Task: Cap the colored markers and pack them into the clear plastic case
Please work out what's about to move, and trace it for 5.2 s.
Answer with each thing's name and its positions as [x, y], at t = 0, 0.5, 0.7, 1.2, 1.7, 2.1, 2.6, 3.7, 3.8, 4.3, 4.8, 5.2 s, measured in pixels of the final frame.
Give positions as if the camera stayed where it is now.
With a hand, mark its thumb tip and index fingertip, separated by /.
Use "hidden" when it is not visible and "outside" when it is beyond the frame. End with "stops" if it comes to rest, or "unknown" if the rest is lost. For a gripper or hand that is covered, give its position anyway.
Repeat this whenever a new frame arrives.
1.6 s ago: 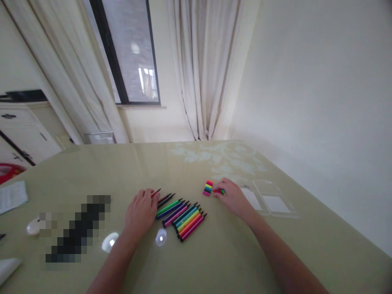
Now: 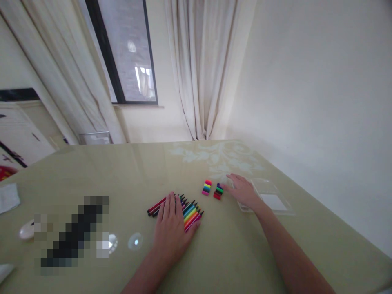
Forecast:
magenta marker: [194, 221] [187, 214] [184, 213] [175, 208] [177, 209] [179, 210] [186, 214] [184, 200] [185, 200] [189, 203] [192, 204] [203, 232]
orange marker: [192, 218] [185, 212] [182, 211] [172, 206] [175, 207] hidden hidden hidden hidden hidden hidden [167, 213]
yellow marker: [190, 216] [183, 209] [181, 208] [172, 204] [175, 204] hidden hidden hidden hidden hidden hidden [173, 210]
light blue marker: [189, 212] [183, 207] [180, 206] [172, 202] hidden hidden hidden hidden hidden hidden hidden [173, 206]
dark green marker: [188, 208] [182, 204] [180, 202] hidden hidden hidden hidden hidden hidden hidden hidden [165, 202]
red marker: [157, 204] [153, 200] [152, 199] [149, 193] stops
bright green marker: [175, 198] [175, 195] [173, 194] [168, 191] [164, 192] [161, 193] [156, 195] stops
magenta marker cap: [208, 181] [208, 181] [208, 181] [208, 181] [208, 181] [208, 181] [208, 181] [208, 186] [204, 190] [200, 199] [201, 202] [214, 227]
left hand: [196, 219]/[178, 197] [188, 213]/[172, 192] [186, 212]/[170, 191] [177, 209]/[164, 188] [178, 209]/[176, 200] [180, 209]/[176, 210] [186, 213]/[183, 213] [185, 202]/[183, 200] [185, 202]/[184, 200] [188, 206]/[187, 204] [189, 207]/[189, 209] [202, 233]/[201, 232]
right hand: [223, 183]/[227, 176] [233, 182]/[233, 182] [233, 183]/[233, 182] [232, 183]/[231, 182] [215, 185]/[213, 187] [219, 183]/[214, 181] [213, 186]/[213, 188] [206, 189]/[206, 188] [203, 192]/[203, 192] [197, 202]/[198, 200] [197, 205]/[198, 203] [213, 180]/[212, 184]

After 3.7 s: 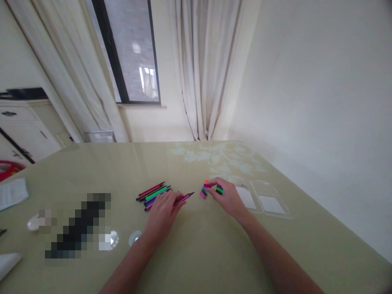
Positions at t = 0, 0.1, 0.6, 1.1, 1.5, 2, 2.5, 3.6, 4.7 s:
magenta marker: [184, 198] [184, 199] [188, 202] [191, 203] [202, 230] [200, 232] stops
orange marker: hidden hidden hidden hidden [167, 210] [167, 210] [174, 206] [182, 200] [185, 204]
magenta marker cap: [208, 185] [204, 190] [199, 198] [200, 201] [213, 226] stops
orange marker cap: [207, 181] [207, 181] [207, 181] [207, 181] [207, 181] [207, 181] [207, 181] [201, 191] [195, 200]
left hand: [184, 201]/[182, 199] [185, 201]/[184, 198] [187, 204]/[187, 202] [189, 205]/[188, 207] [201, 231]/[200, 231] [203, 235]/[199, 230] [173, 205]/[169, 208] [185, 200]/[184, 200] [187, 203]/[187, 205]
right hand: [206, 189]/[205, 188] [202, 191]/[203, 191] [196, 201]/[197, 199] [196, 204]/[197, 202] [213, 180]/[212, 184] [218, 182]/[216, 182] [214, 185]/[208, 183] [202, 191]/[199, 189] [197, 199]/[195, 197]

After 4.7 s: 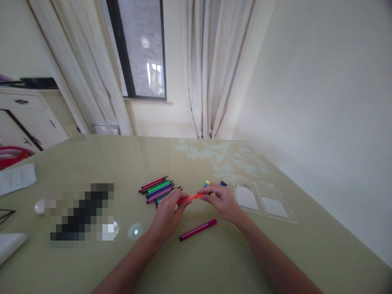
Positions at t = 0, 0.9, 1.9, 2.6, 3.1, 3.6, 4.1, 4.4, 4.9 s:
orange marker: [187, 199] [199, 222] [195, 225] stops
yellow marker: [173, 200] [173, 200] [184, 194] [188, 193] [192, 196] [195, 201] [199, 214] [194, 219] [194, 219]
light blue marker: [172, 196] [172, 196] [172, 196] [172, 196] [172, 196] [172, 196] [172, 196] [176, 193] [183, 191]
orange marker cap: [198, 196] [208, 216] stops
yellow marker cap: [208, 182] [208, 182] [212, 181] [204, 189] [202, 194] [201, 198] [206, 211] stops
left hand: [189, 199]/[189, 201] [200, 218]/[197, 221] [180, 196]/[179, 199] [184, 195]/[185, 196] [188, 198]/[189, 201] [188, 202]/[188, 209] [195, 212]/[193, 219] [171, 195]/[172, 195] [176, 195]/[177, 195]
right hand: [200, 195]/[197, 194] [217, 182]/[213, 181] [212, 184]/[210, 182] [203, 191]/[201, 186] [201, 194]/[201, 192] [204, 190]/[202, 187] [212, 188]/[206, 185] [211, 189]/[208, 188] [208, 187]/[205, 185]

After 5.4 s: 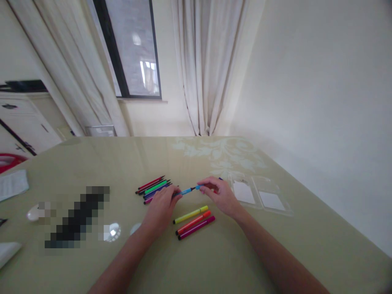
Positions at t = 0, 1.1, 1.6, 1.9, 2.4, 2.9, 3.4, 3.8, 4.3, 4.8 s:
light blue marker: [185, 192] [190, 203] [191, 214] stops
dark green marker: [165, 193] [165, 193] [165, 193] [169, 192] [174, 195] [181, 192] [185, 194] [188, 195] [188, 206] [185, 211]
light blue marker cap: [198, 187] [200, 201] [205, 209] stops
dark green marker cap: [204, 186] [204, 186] [204, 186] [207, 186] [205, 183] [200, 186] [197, 190] [197, 193] [197, 203] [197, 207]
left hand: [180, 195]/[181, 196] [188, 203]/[186, 206] [182, 202]/[183, 205] [166, 194]/[166, 193] [170, 196]/[170, 196] [180, 194]/[182, 191] [183, 196]/[186, 194] [185, 197]/[187, 197] [186, 207]/[185, 208] [161, 193]/[160, 194]
right hand: [200, 188]/[197, 185] [212, 176]/[208, 177] [207, 188]/[203, 188] [210, 189]/[205, 185] [205, 186]/[203, 183] [200, 188]/[198, 184] [199, 190]/[194, 188] [198, 192]/[195, 192] [205, 186]/[199, 189] [201, 192]/[201, 192]

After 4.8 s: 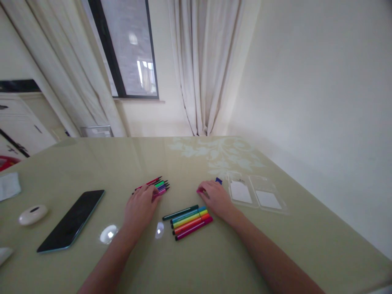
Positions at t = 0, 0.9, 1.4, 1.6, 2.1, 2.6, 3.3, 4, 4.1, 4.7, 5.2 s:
pink marker: [160, 194] [178, 193] [182, 195] [183, 196] [185, 197] [184, 208] [178, 209] stops
red marker: [149, 182] [149, 182] [149, 182] [149, 182] [149, 182] [149, 182] [149, 183] [178, 186] [177, 185] [180, 185] [185, 188]
pink marker cap: [199, 191] [197, 188] [194, 192] [194, 193] [195, 193] [192, 205] stops
red marker cap: hidden hidden hidden hidden hidden hidden [211, 188] [204, 179] [203, 181] [201, 184] [200, 187]
left hand: [159, 194]/[157, 195] [177, 194]/[178, 197] [180, 197]/[182, 199] [182, 197]/[184, 198] [183, 198]/[185, 199] [181, 203]/[180, 208] [139, 186]/[141, 187] [170, 185]/[170, 182] [170, 185]/[170, 182] [172, 186]/[171, 183] [174, 190]/[175, 187]
right hand: [199, 192]/[199, 192] [195, 190]/[192, 187] [192, 195]/[191, 192] [192, 195]/[192, 193] [194, 194]/[194, 191] [214, 189]/[215, 190] [212, 189]/[211, 191] [204, 183]/[202, 179] [203, 184]/[202, 180] [201, 187]/[200, 184] [200, 189]/[199, 186]

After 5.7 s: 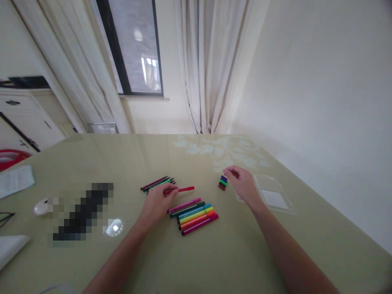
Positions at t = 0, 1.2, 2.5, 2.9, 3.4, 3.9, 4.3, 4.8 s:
red marker: [181, 190] [185, 202] stops
brown marker: [154, 183] [158, 181] [193, 187] [192, 189] [187, 198] [184, 196] stops
black marker: [157, 184] [157, 184] [157, 184] [157, 184] [157, 184] [160, 183] [161, 182] [188, 184]
red marker cap: [190, 188] [197, 198] stops
brown marker cap: [222, 188] [215, 179] [208, 185] [202, 187] [196, 195] [195, 191] stops
black marker cap: [222, 185] hidden hidden hidden [220, 183] [218, 182] [215, 177] [208, 180]
left hand: [178, 189]/[179, 190] [148, 182]/[149, 184] [183, 190]/[184, 189] [182, 189]/[185, 188] [179, 195]/[181, 199] [151, 184]/[152, 185] [152, 183]/[153, 185] [178, 187]/[182, 185]
right hand: [223, 171]/[222, 173] [214, 181]/[213, 182] [205, 186]/[205, 186] [204, 185]/[203, 183] [222, 182]/[223, 185] [219, 183]/[219, 183] [214, 181]/[214, 180] [208, 182]/[207, 180]

